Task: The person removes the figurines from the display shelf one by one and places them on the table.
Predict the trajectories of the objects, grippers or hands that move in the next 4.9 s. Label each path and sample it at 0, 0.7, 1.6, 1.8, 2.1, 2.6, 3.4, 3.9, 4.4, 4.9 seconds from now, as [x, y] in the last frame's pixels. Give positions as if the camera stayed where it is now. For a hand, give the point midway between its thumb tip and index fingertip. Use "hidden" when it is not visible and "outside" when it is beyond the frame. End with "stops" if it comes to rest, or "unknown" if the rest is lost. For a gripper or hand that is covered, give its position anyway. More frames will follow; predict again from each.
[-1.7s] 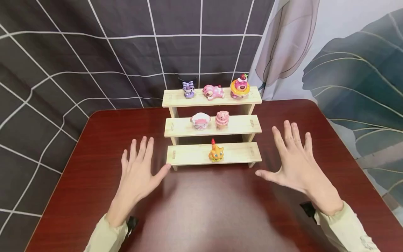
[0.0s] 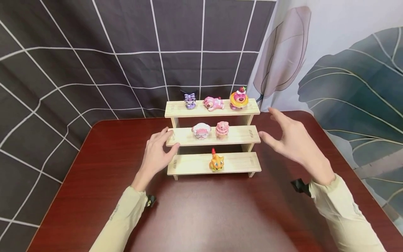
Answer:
right hand: [268, 121] [261, 102] [249, 94] [247, 94] [245, 94] [244, 94] [245, 95] [245, 96] [244, 99] [243, 101]

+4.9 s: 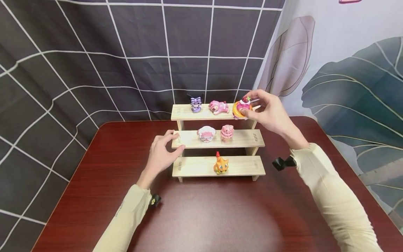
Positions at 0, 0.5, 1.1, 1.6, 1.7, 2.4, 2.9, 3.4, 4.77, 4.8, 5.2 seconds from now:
pink bear figurine with yellow tart ring and strawberry hat: [242, 109] [238, 116] [232, 130] [226, 140] [225, 142] [214, 158] [206, 170] [200, 179] [187, 202] [186, 202] [183, 204]
right hand: [247, 105] [243, 113] [236, 128] [229, 138] [228, 139] [217, 157] [208, 169] [202, 178] [187, 202] [187, 203] [184, 205]

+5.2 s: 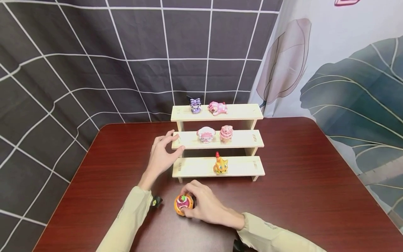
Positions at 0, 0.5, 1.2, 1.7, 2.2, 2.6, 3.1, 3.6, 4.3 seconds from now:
right hand: [184, 205] [181, 206] [180, 208] [180, 208] [181, 210] [182, 209] [182, 209] [187, 199] [195, 192]

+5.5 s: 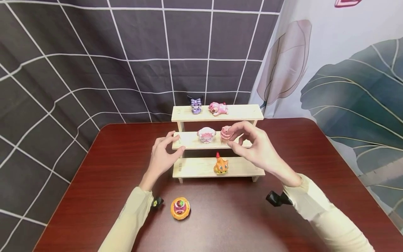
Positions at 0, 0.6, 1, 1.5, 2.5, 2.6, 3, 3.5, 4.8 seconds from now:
right hand: [232, 140] [239, 122] [237, 114] [235, 109] [230, 106] [229, 106] [227, 108] stops

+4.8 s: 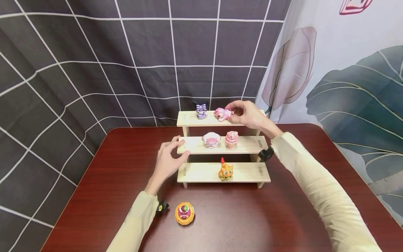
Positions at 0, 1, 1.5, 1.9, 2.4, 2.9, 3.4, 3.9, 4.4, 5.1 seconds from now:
reclining pink bear figurine in pajamas: [224, 114] [225, 115] [227, 117] [228, 122] [229, 129] [229, 139] [229, 148] [229, 157] [229, 166] [225, 183]
right hand: [231, 115] [233, 115] [235, 118] [236, 122] [237, 130] [236, 140] [237, 150] [237, 157] [238, 167] [232, 184]

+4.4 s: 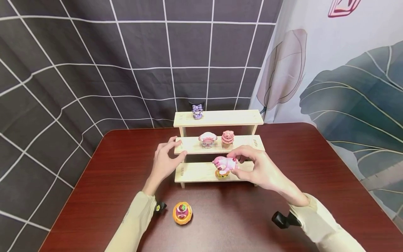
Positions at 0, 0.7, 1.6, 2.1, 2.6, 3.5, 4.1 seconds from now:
reclining pink bear figurine in pajamas: [225, 165] [221, 181] [217, 197] [215, 200] [211, 204] [209, 209] [207, 212]
right hand: [233, 165] [228, 182] [224, 198] [221, 201] [217, 205] [214, 211] [213, 213]

